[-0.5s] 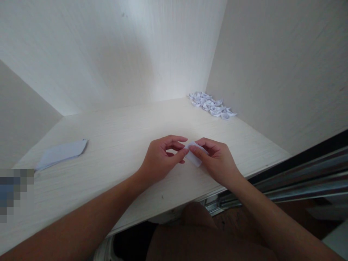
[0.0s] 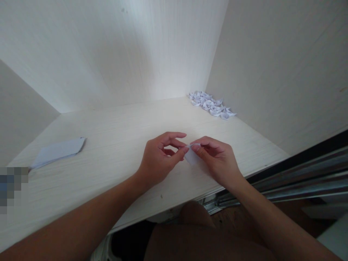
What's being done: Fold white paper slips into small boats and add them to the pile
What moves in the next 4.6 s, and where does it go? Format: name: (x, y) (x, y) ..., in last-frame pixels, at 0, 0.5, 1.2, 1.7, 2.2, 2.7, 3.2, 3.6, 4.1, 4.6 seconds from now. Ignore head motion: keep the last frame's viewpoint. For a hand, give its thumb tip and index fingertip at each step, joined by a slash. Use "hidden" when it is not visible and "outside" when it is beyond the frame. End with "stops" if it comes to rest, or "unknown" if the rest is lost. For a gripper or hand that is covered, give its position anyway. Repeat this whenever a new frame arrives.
white paper slip: (193, 154) (193, 152) (192, 153) (193, 153) (193, 151) (193, 149) (195, 148) (197, 148) (194, 154) (196, 152)
left hand: (189, 148)/(186, 136) (191, 147)/(186, 133) (191, 149)/(186, 139) (193, 154)/(188, 141) (190, 154)/(183, 138) (187, 154)/(183, 138) (189, 158)/(186, 142) (190, 157)/(186, 142) (187, 146)/(186, 150) (191, 155)/(185, 163)
right hand: (192, 146)/(190, 147) (194, 145)/(193, 147) (192, 141)/(190, 144) (193, 141)/(190, 145) (195, 139)/(193, 144) (197, 137)/(195, 142) (199, 135)/(198, 141) (200, 135)/(199, 140) (194, 140)/(193, 146) (198, 139)/(197, 143)

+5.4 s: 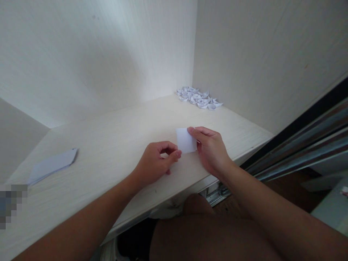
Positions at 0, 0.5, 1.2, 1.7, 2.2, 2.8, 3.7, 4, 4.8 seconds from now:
white paper slip: (186, 141) (188, 144) (187, 146) (179, 136) (180, 133) (180, 138) (179, 139) stops
left hand: (182, 152)/(179, 156) (181, 154)/(187, 149) (180, 152)/(186, 147) (174, 146)/(178, 139) (174, 144)/(176, 142) (173, 142)/(173, 131) (174, 140)/(171, 134) (175, 140)/(172, 135) (176, 140)/(174, 134)
right hand: (187, 127)/(189, 133) (186, 129)/(190, 135) (183, 131)/(184, 138) (181, 147)/(180, 137) (183, 139)/(182, 140) (180, 141)/(187, 148) (180, 137)/(185, 128) (179, 138)/(182, 131) (180, 139)/(182, 133)

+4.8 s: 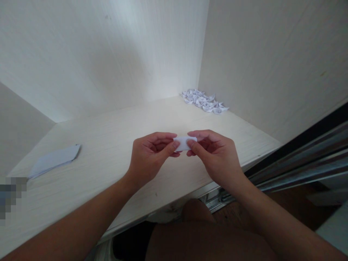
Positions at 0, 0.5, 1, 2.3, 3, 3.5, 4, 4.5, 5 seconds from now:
white paper slip: (184, 144) (185, 144) (186, 155) (185, 147) (188, 156) (188, 163) (187, 160) (187, 159) (186, 156)
left hand: (181, 143)/(179, 137) (180, 143)/(180, 139) (185, 152)/(185, 149) (184, 146)/(180, 143) (186, 150)/(177, 146) (187, 157)/(178, 152) (187, 152)/(179, 149) (186, 151)/(183, 144) (190, 156)/(186, 138)
right hand: (185, 142)/(187, 136) (186, 143)/(186, 136) (184, 152)/(186, 160) (185, 144)/(189, 156) (183, 147)/(185, 156) (182, 149)/(185, 158) (182, 147)/(185, 156) stops

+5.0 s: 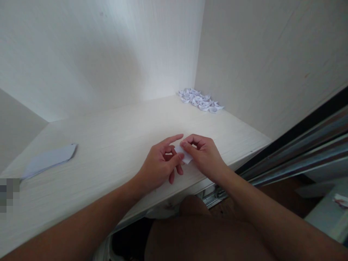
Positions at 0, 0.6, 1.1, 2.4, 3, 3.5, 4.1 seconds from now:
white paper slip: (183, 153) (184, 151) (192, 136) (180, 141) (183, 148) (181, 151) (173, 156)
left hand: (187, 152)/(184, 136) (187, 148)/(177, 161) (194, 169)/(186, 175) (181, 141)/(173, 129) (185, 148)/(177, 135) (185, 144)/(177, 146) (170, 159)/(170, 147)
right hand: (180, 142)/(183, 151) (181, 139)/(182, 146) (192, 125)/(194, 133) (185, 128)/(182, 140) (187, 138)/(179, 146) (177, 140)/(173, 141) (175, 154)/(170, 138)

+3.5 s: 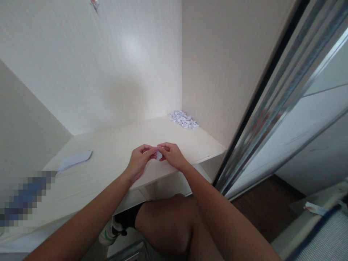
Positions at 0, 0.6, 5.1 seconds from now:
left hand: (158, 148)/(155, 150) (150, 158)/(152, 151) unknown
right hand: (157, 147)/(155, 148) (155, 157)/(154, 146) unknown

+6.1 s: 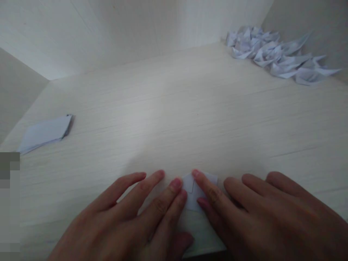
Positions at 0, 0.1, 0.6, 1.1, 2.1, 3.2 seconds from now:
white paper slip: (195, 192) (193, 191) (197, 190) (200, 188) (201, 184) (200, 183)
left hand: (178, 221)/(185, 197) (179, 223)/(184, 198) (181, 224)/(188, 201) (192, 218)/(196, 201) (198, 215)/(201, 189) (192, 207)/(202, 186)
right hand: (221, 195)/(198, 178) (220, 194)/(201, 176) (208, 201)/(191, 186) (216, 182)/(202, 161) (211, 169)/(203, 171) (218, 221)/(195, 192)

